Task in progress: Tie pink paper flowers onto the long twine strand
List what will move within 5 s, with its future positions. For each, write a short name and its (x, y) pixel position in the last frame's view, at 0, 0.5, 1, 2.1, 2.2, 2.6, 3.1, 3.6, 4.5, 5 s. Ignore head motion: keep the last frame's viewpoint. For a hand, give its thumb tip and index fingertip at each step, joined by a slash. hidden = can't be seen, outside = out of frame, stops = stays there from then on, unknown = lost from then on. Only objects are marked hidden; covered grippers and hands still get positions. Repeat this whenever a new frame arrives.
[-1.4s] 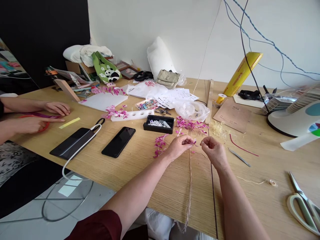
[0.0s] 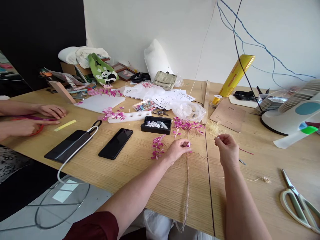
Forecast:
pink paper flower: (186, 144) (184, 139) (187, 142) (188, 140) (188, 139) (191, 141) (194, 142) (196, 145) (194, 141) (193, 142)
left hand: (193, 148)/(191, 146) (190, 141)/(187, 140) (191, 142)/(190, 143) (187, 140)/(188, 134) (185, 137)/(189, 134) (190, 140)/(190, 140) (192, 143)/(192, 143) (191, 142)/(194, 138) (190, 142)/(193, 144) (191, 143)/(193, 144)
right hand: (212, 138)/(215, 138) (206, 148)/(204, 148) (201, 145)/(199, 145) (192, 143)/(191, 144) (192, 143)/(192, 143) (191, 144)/(190, 144) (194, 142)/(193, 144) (198, 142)/(199, 142) (197, 141)/(196, 143) (194, 141)/(194, 145)

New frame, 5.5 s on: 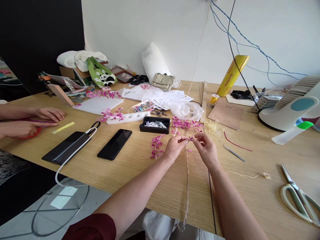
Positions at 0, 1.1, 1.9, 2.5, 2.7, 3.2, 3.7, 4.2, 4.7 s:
right hand: (193, 140)/(194, 138) (195, 141)/(193, 141) (193, 141)/(194, 140) (193, 140)/(195, 137) (193, 139)/(195, 138) (189, 140)/(187, 141) (188, 141)/(188, 145) stops

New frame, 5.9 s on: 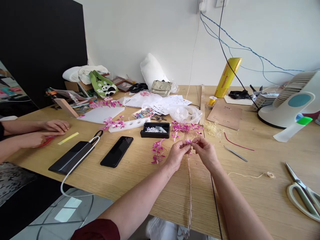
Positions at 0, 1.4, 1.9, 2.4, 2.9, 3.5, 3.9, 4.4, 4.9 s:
pink paper flower: (189, 142) (192, 148) (196, 146) (192, 148) stops
left hand: (193, 145)/(192, 145) (193, 148)/(191, 146) (194, 149)/(192, 147) (193, 148)/(192, 148) (194, 147)/(191, 146) (195, 147)/(192, 146) (191, 144)/(188, 143) (194, 149)/(196, 147) (194, 148)/(195, 151)
right hand: (192, 143)/(193, 144) (192, 145)/(194, 146) (195, 146)/(196, 147) (192, 148)/(193, 149) (192, 148)/(193, 148) (192, 150)/(193, 151) (193, 149)/(194, 150) stops

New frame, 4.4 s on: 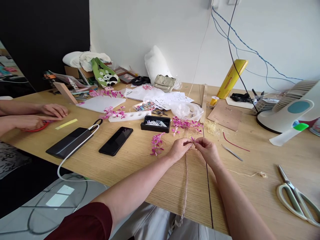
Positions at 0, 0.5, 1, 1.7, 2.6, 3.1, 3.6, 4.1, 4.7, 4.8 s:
pink paper flower: (192, 141) (191, 142) (191, 142) (187, 137) (193, 142) (192, 142) (188, 139) (186, 138) (193, 141) (193, 141)
left hand: (193, 145)/(195, 143) (194, 143)/(194, 146) (194, 145)/(193, 146) (190, 138)/(190, 140) (194, 144)/(195, 144) (194, 143)/(195, 144) (190, 140)/(191, 141) (190, 138)/(190, 140) (193, 142)/(195, 143) (194, 142)/(196, 142)
right hand: (194, 143)/(195, 143) (193, 143)/(193, 145) (208, 139)/(207, 140) (193, 148)/(190, 149) (196, 141)/(196, 142) (195, 143)/(195, 145) (211, 138)/(210, 140) (195, 150)/(189, 152) (194, 141)/(195, 142) (195, 140)/(194, 142)

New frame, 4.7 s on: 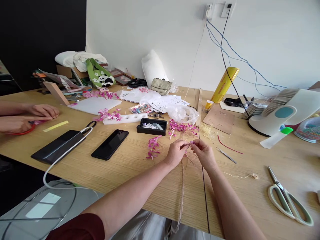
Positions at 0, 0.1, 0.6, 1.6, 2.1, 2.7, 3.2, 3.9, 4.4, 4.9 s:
pink paper flower: (189, 144) (189, 144) (189, 146) (188, 147) (187, 149) (185, 149) (189, 148) stops
right hand: (191, 144)/(191, 145) (191, 143)/(191, 145) (194, 142)/(195, 144) (190, 145)/(192, 146) (196, 142)/(196, 145) (202, 141)/(203, 143) (197, 144)/(197, 145) (194, 145)/(195, 146) stops

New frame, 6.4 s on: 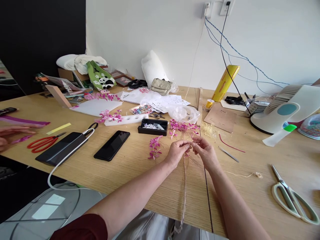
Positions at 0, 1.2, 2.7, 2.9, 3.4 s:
pink paper flower: (189, 147) (192, 150) (192, 155) (188, 155) (188, 155)
left hand: (192, 144)/(194, 145) (196, 149)/(196, 153) (196, 149)/(192, 154) (181, 133)/(180, 140) (179, 148)/(179, 152)
right hand: (192, 143)/(192, 141) (196, 144)/(197, 148) (209, 137)/(212, 142) (198, 147)/(200, 150) (203, 143)/(202, 146)

